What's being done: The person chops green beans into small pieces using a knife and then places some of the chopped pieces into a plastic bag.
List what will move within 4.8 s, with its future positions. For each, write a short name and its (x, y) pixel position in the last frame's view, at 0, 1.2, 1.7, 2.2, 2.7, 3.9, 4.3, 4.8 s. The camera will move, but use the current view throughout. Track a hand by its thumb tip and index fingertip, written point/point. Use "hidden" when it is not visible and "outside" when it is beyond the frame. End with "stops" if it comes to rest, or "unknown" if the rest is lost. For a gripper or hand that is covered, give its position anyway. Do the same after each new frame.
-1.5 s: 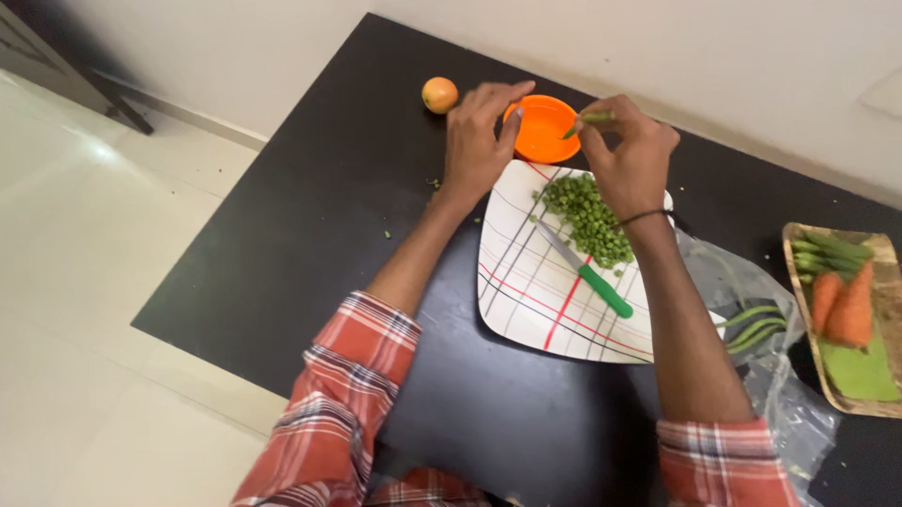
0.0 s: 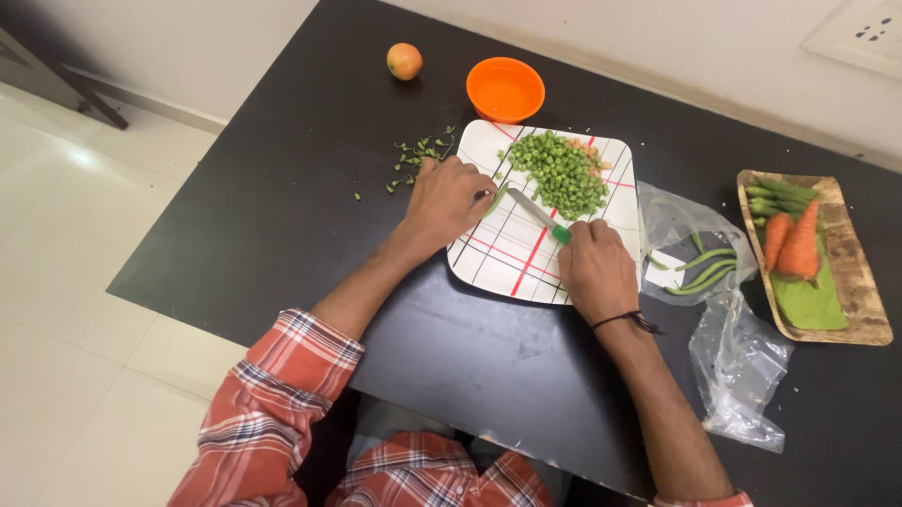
green-handled knife: (547, 221) (576, 204) (505, 191) (565, 189) (557, 188) (578, 167) (578, 172) (577, 178)
single green bean: (495, 200) (492, 172) (490, 166) (493, 167) stops
left hand: (488, 199)/(491, 196) (487, 184)/(484, 177) (485, 176)/(484, 168) (487, 179)/(485, 171) (488, 180)/(486, 171) stops
right hand: (569, 245)/(576, 240) (583, 248)/(578, 216) (521, 231)/(511, 192) (573, 232)/(571, 193) (565, 236)/(564, 198) (589, 208)/(599, 174) (617, 177)/(598, 155) (572, 190)/(551, 154)

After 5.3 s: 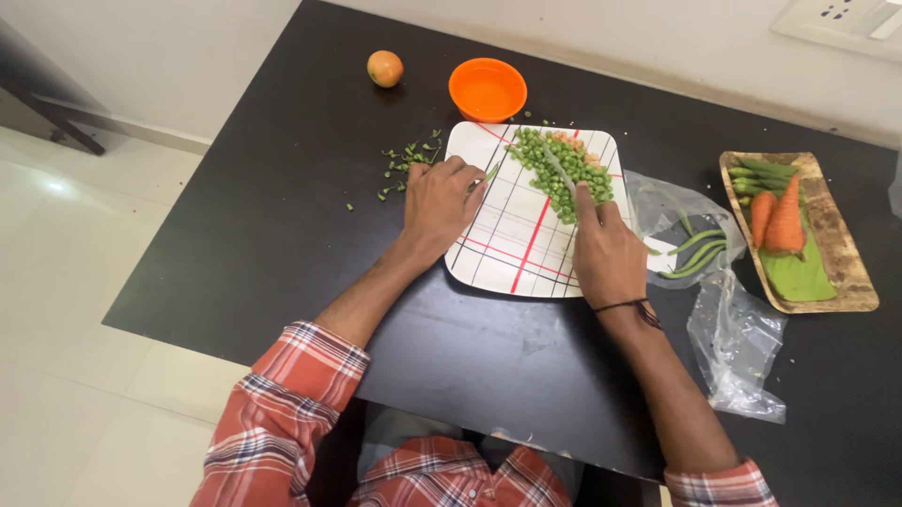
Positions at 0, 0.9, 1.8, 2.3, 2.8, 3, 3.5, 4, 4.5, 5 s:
green-handled knife: (565, 180) (522, 195) (527, 212) (551, 192) (552, 189) (551, 198) (527, 197) (515, 198) (525, 215) (542, 211)
single green bean: (489, 176) (497, 178) (491, 177) (482, 194) (495, 172) (490, 183) (499, 178) (497, 175) hidden hidden
left hand: (485, 186)/(482, 182) (493, 183)/(489, 184) (489, 182)/(486, 183) (468, 182)/(488, 169) (478, 179)/(484, 174) (476, 193)/(473, 190) (494, 180)/(492, 183) (495, 181)/(493, 183) (492, 182)/(488, 182) (500, 150)/(505, 146)
right hand: (589, 230)/(584, 187) (544, 249)/(535, 199) (568, 264)/(544, 220) (570, 242)/(565, 197) (568, 239)/(569, 195) (560, 234)/(563, 198) (540, 242)/(539, 204) (533, 241)/(524, 201) (557, 267)/(540, 227) (560, 262)/(554, 224)

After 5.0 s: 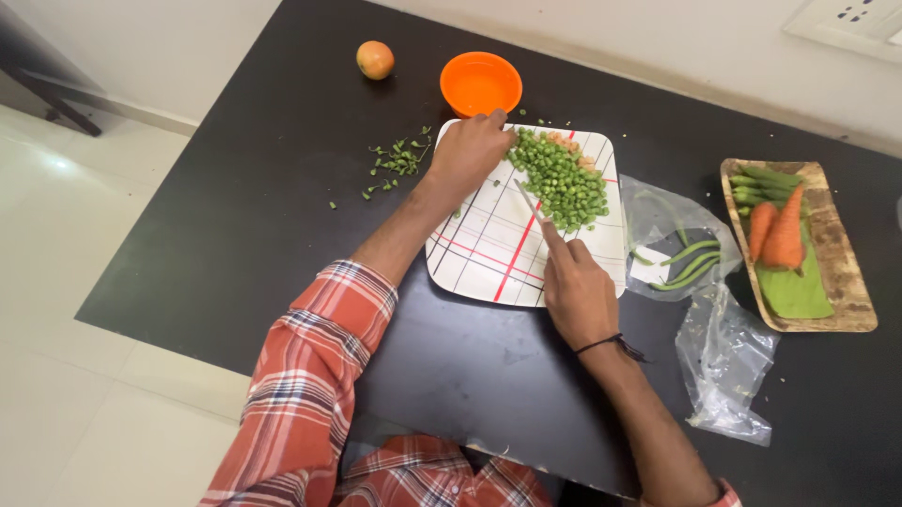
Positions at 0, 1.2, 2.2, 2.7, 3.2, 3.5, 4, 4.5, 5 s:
green-handled knife: (534, 208) (534, 210) (536, 201) (512, 205) (502, 200) (510, 217) (521, 207) (544, 203) (534, 204)
single green bean: hidden (468, 192) (485, 189) (488, 185) (481, 189) (477, 192) (469, 197) (482, 191) (481, 183)
left hand: (496, 146)/(501, 142) (407, 154)/(420, 144) (484, 194)/(484, 189) (488, 188)/(485, 185) (486, 186)/(485, 184) (485, 184)/(482, 183) (453, 184)/(476, 177) (465, 193)/(471, 187) (480, 189)/(480, 179)
right hand: (550, 261)/(545, 222) (551, 259)/(548, 223) (544, 241)/(548, 205) (528, 252)/(525, 210) (514, 244)/(510, 205) (536, 264)/(524, 228) (549, 254)/(534, 217) (559, 248)/(553, 208) (546, 243)/(548, 211)

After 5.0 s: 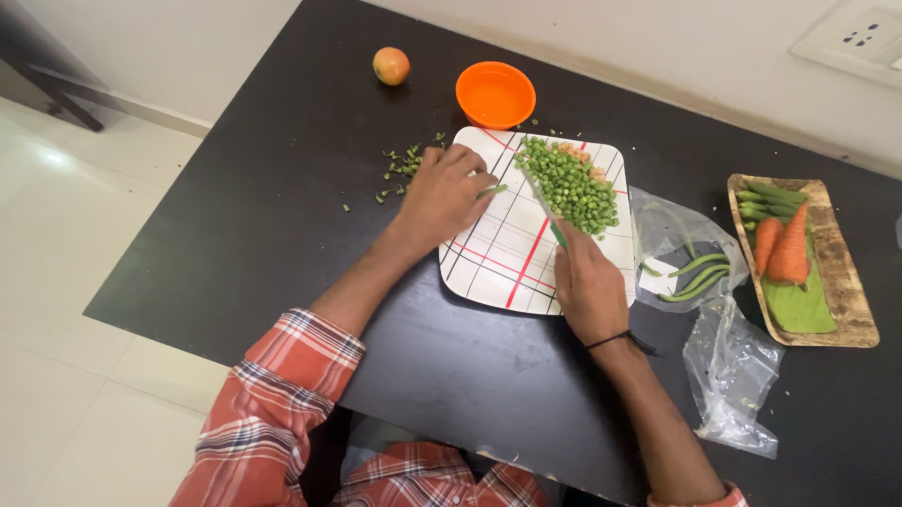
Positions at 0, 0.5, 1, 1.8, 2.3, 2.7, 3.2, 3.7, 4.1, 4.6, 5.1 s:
green-handled knife: (547, 213) (522, 217) (507, 204) (534, 215) (554, 201) (556, 200) (530, 209) (514, 208) (512, 206) (515, 222) (528, 209)
single green bean: (493, 190) (495, 188) (490, 176) (472, 190) (475, 195) (487, 179) (494, 185) (495, 182) (490, 184) (484, 187) (478, 190)
left hand: (492, 197)/(492, 186) (492, 196)/(493, 192) (491, 194)/(489, 191) (460, 159)/(478, 145) (469, 193)/(486, 195) (473, 184)/(480, 177) (488, 185)/(486, 185) (492, 188)/(490, 184) (491, 185)/(490, 184) (490, 181)/(485, 180) (454, 155)/(459, 140)
right hand: (558, 252)/(561, 220) (535, 258)/(537, 223) (518, 247)/(516, 213) (549, 252)/(547, 226) (561, 246)/(565, 214) (561, 250)/(567, 211) (537, 245)/(540, 211) (526, 254)/(522, 215) (521, 243)/(518, 210) (542, 269)/(527, 235) (549, 250)/(537, 217)

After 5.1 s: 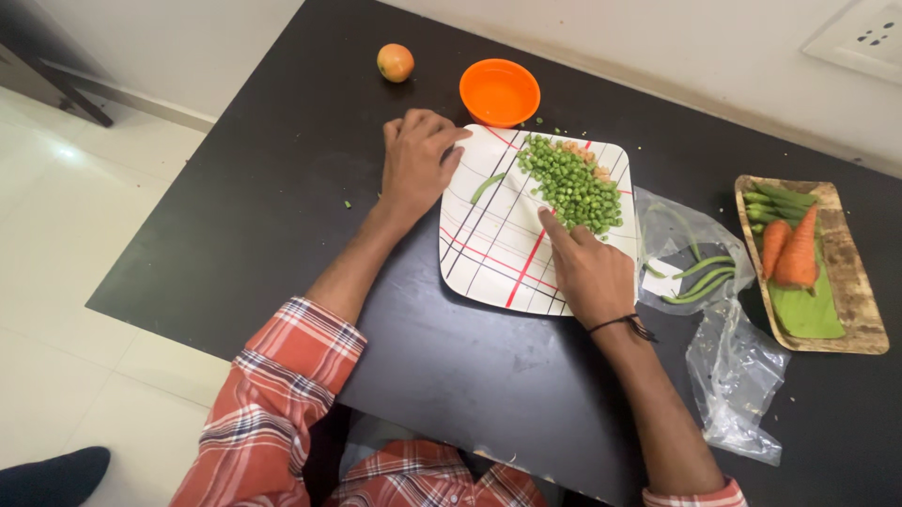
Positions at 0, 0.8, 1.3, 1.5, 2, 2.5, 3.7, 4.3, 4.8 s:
green-handled knife: (536, 206) (558, 198) (540, 188) (527, 190) (519, 194) (517, 199) (559, 191) (554, 192) (526, 195)
single green bean: (486, 186) (503, 163) (499, 176) (503, 177) hidden hidden (485, 179) (500, 179) (503, 179)
left hand: (462, 152)/(468, 137) (490, 174)/(490, 166) (498, 180)/(496, 167) (499, 182)/(498, 178) (501, 181)/(498, 179) (499, 178)/(496, 177) (477, 177)/(501, 155) (493, 184)/(494, 175) (496, 179)/(495, 177)
right hand: (557, 247)/(544, 214) (566, 242)/(572, 204) (551, 233)/(552, 190) (539, 236)/(537, 195) (530, 242)/(527, 202) (530, 248)/(524, 207) (569, 237)/(572, 197) (566, 237)/(569, 197) (540, 238)/(538, 198)

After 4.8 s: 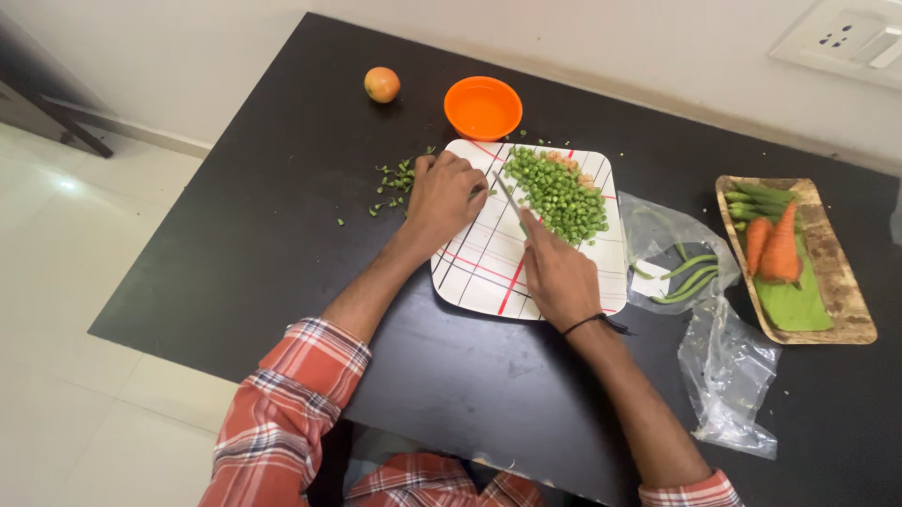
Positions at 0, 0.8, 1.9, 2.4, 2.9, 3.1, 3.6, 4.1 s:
green-handled knife: (513, 206) (497, 208) (547, 208) (545, 205) (544, 206) (545, 205) (536, 210) (516, 219)
left hand: (484, 192)/(483, 190) (484, 193)/(479, 190) (462, 186)/(468, 167) (478, 206)/(481, 197) (480, 204)/(482, 200) (481, 203)/(480, 197) (494, 204)/(494, 196) (493, 204)/(493, 198)
right hand: (528, 247)/(525, 209) (511, 254)/(503, 217) (563, 252)/(556, 214) (560, 253)/(557, 210) (558, 253)/(554, 211) (558, 255)/(555, 211) (548, 250)/(548, 211) (530, 260)/(527, 221)

